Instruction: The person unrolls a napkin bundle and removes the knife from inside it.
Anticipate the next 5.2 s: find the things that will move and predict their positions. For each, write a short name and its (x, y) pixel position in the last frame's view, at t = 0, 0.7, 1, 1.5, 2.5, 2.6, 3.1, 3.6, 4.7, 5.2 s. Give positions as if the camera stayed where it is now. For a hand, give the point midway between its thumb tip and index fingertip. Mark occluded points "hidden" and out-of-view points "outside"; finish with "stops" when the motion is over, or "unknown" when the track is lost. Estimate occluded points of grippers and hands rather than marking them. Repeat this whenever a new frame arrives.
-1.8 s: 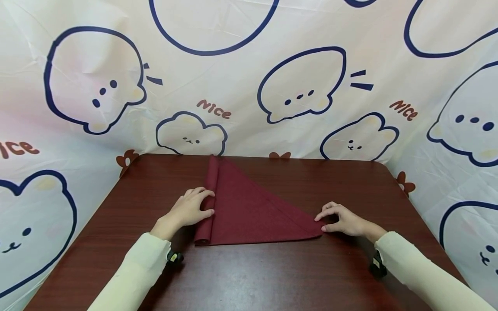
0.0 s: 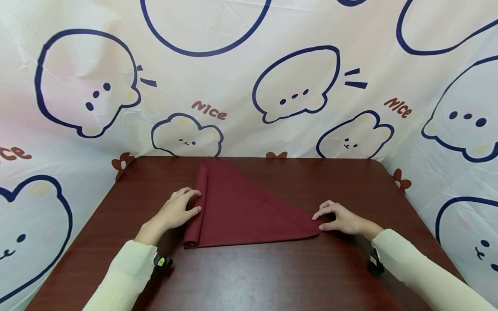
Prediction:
left hand: (196, 201) (203, 205) (202, 206) (196, 205) (185, 204) (184, 204) (185, 203) (194, 207) (182, 207) (178, 207)

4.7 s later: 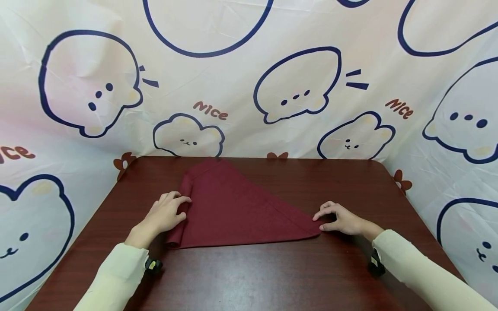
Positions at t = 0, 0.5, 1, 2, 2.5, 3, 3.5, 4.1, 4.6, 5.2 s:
left hand: (183, 207) (179, 207) (183, 206) (182, 212) (176, 211) (168, 210) (165, 211) (176, 214) (175, 214) (168, 213)

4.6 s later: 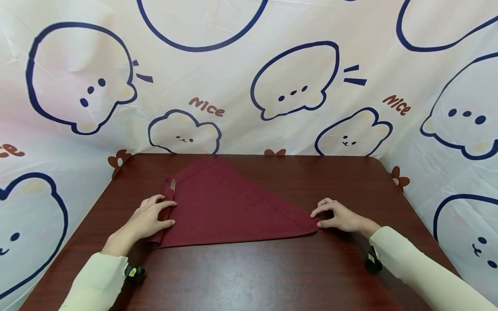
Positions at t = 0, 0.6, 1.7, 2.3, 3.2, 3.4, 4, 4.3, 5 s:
wooden knife: (173, 186) (171, 186) (162, 189) (162, 188) (163, 188) (162, 190) (152, 193) stops
left hand: (171, 213) (164, 212) (151, 210) (156, 210) (156, 216) (154, 216) (145, 214) stops

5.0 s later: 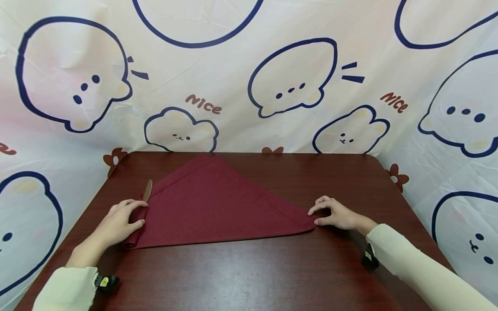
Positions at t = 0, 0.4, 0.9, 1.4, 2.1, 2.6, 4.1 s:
wooden knife: (147, 194) (147, 195) (146, 196) (144, 197) (136, 205) (133, 203) (130, 201)
left hand: (141, 214) (146, 218) (140, 219) (133, 219) (124, 217) (117, 218) (120, 224)

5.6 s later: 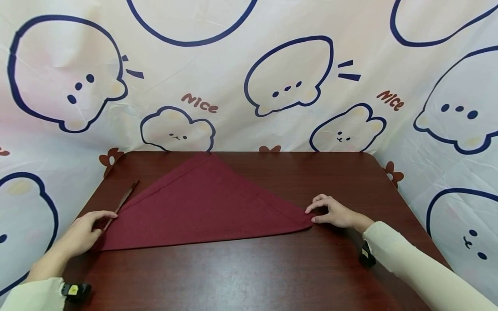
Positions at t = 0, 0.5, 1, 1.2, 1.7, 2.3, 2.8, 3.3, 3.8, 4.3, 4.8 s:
wooden knife: (120, 206) (120, 206) (117, 209) (116, 209) (113, 210) (105, 210) (103, 212) (104, 212) (104, 212) stops
left hand: (103, 223) (110, 226) (105, 224) (104, 223) (99, 222) (90, 221) (82, 225) (78, 226) (91, 215) (100, 211) (105, 207)

